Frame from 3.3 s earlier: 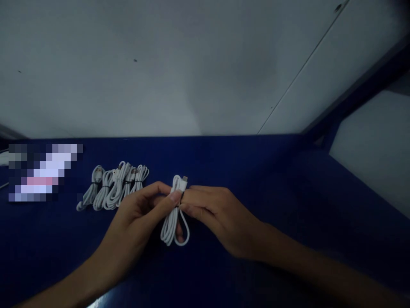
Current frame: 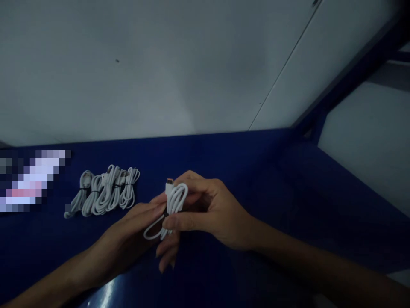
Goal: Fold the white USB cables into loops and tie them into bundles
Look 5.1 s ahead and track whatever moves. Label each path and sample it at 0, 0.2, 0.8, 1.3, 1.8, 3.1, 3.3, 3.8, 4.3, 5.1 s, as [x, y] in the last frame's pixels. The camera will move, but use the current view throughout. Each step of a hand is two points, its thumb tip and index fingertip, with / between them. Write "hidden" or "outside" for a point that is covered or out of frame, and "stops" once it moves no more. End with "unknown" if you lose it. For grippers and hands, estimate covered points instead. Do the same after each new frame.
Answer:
white USB cable bundle: [168, 211] [172, 207] [173, 201] [172, 224] [173, 219] [174, 194] [176, 192] [179, 193] [181, 192] [181, 196]
left hand: [168, 205]/[190, 209] [170, 199]/[190, 221] [169, 198]/[166, 236] [171, 217]/[149, 256] [174, 203]/[178, 239] [168, 193]/[184, 214] [171, 197]/[184, 218] [188, 220]/[187, 197] [179, 208]/[189, 218] [184, 208]/[186, 222]
right hand: [160, 229]/[156, 205] [163, 221]/[158, 200] [166, 221]/[166, 195] [167, 262]/[164, 222] [161, 244]/[172, 217] [171, 187]/[165, 189] [173, 181]/[166, 188] [184, 167]/[175, 187] [192, 160]/[176, 189] [189, 166]/[175, 196]

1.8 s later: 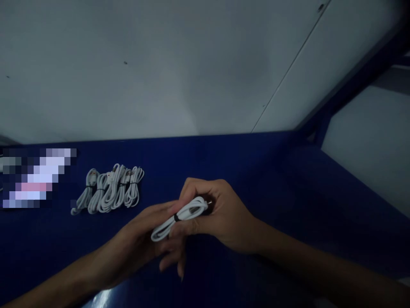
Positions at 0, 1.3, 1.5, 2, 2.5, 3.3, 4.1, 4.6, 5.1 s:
white USB cable bundle: [179, 218] [179, 193] [181, 192] [184, 193] [186, 192] [186, 196] [184, 199] [190, 188] [193, 190]
left hand: [179, 203]/[183, 238] [174, 193]/[189, 213] [177, 197]/[188, 218] [193, 219]/[191, 197] [184, 208]/[193, 218] [189, 208]/[191, 221] [185, 203]/[182, 227] [184, 200]/[193, 209] [180, 201]/[180, 203]
right hand: [168, 242]/[178, 216] [177, 187]/[171, 189] [179, 181]/[171, 188] [190, 168]/[180, 186] [197, 161]/[181, 189] [195, 167]/[180, 196] [176, 195]/[179, 201] [181, 182]/[193, 195] [183, 177]/[196, 198]

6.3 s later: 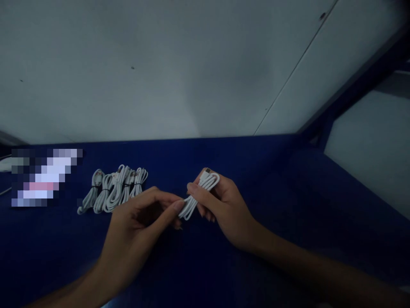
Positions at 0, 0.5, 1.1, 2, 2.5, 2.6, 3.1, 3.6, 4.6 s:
white USB cable bundle: [198, 192] [198, 191] [204, 189] [211, 203] [219, 207] [219, 207] [217, 215] [211, 218] [206, 205]
left hand: [183, 204]/[184, 207] [184, 207]/[186, 211] [187, 207]/[186, 215] [182, 203]/[188, 222] [183, 204]/[188, 222] [183, 205]/[189, 222] [183, 204]/[189, 223] [190, 213]/[194, 229] [191, 215]/[195, 229]
right hand: [186, 184]/[197, 197] [186, 185]/[196, 198] [199, 167]/[198, 188] [203, 167]/[204, 207] [206, 165]/[230, 211] [205, 167]/[225, 213] [195, 180]/[207, 206] [191, 182]/[203, 213] [191, 177]/[182, 186]

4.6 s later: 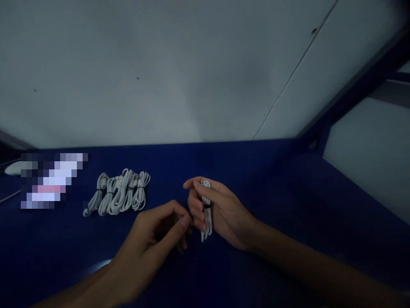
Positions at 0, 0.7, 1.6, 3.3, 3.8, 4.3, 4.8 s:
white USB cable bundle: [206, 208] [212, 202] [200, 193] [201, 188] [201, 187] [200, 199] [208, 190]
left hand: [192, 217]/[196, 231] [191, 214]/[191, 232] [181, 232]/[190, 245] unknown
right hand: [192, 181]/[184, 189] [207, 163]/[205, 189] [185, 183]/[185, 187] [190, 187]/[189, 191] [189, 187]/[188, 191] [190, 189]/[190, 199] [204, 165]/[207, 178]

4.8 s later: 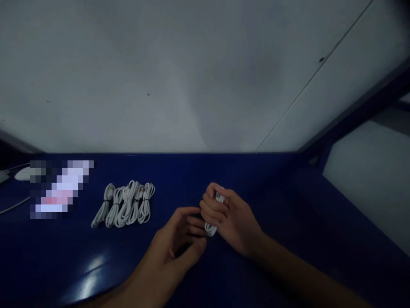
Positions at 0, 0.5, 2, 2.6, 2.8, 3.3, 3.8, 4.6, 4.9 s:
white USB cable bundle: [215, 214] [191, 219] [191, 227] [193, 227] [193, 229] [194, 229] [195, 232] [195, 228] [193, 223]
left hand: [206, 237]/[205, 218] [198, 217]/[200, 220] [199, 230]/[196, 219] [194, 234]/[201, 221] [192, 235]/[203, 220] [196, 236]/[204, 223] [198, 238]/[204, 225] [198, 234]/[203, 223] [195, 231]/[199, 219]
right hand: [212, 187]/[215, 201] [200, 197]/[195, 214] [198, 204]/[193, 214] [196, 203]/[192, 215] [195, 204]/[192, 215] [196, 206]/[191, 219] [199, 205]/[192, 216] [200, 210]/[195, 217] [190, 215]/[195, 211]

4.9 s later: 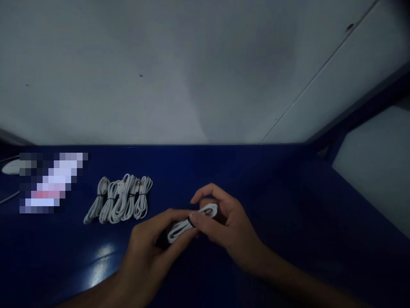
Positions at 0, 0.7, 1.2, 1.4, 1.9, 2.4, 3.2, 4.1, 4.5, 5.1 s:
white USB cable bundle: [192, 222] [193, 210] [193, 216] [216, 205] [226, 210] [226, 209] [227, 202] [240, 210] stops
white USB cable bundle: [142, 197] [142, 197] [142, 197] [142, 197] [142, 197] [142, 197] [142, 197] [149, 191] [184, 200] [181, 209]
left hand: [193, 230]/[198, 216] [193, 224]/[202, 219] [186, 218]/[192, 242] [181, 217]/[191, 240] [185, 221]/[193, 245] [186, 225]/[194, 249] [187, 232]/[193, 257] [154, 195]/[145, 203] [189, 205]/[184, 213] [191, 197]/[193, 217]
right hand: [188, 213]/[193, 208] [190, 202]/[188, 205] [193, 195]/[186, 203] [209, 185]/[203, 191] [222, 190]/[218, 189] [220, 195]/[217, 182] [222, 187]/[223, 177] [217, 184]/[217, 174] [204, 212]/[195, 207] [202, 219]/[191, 196]

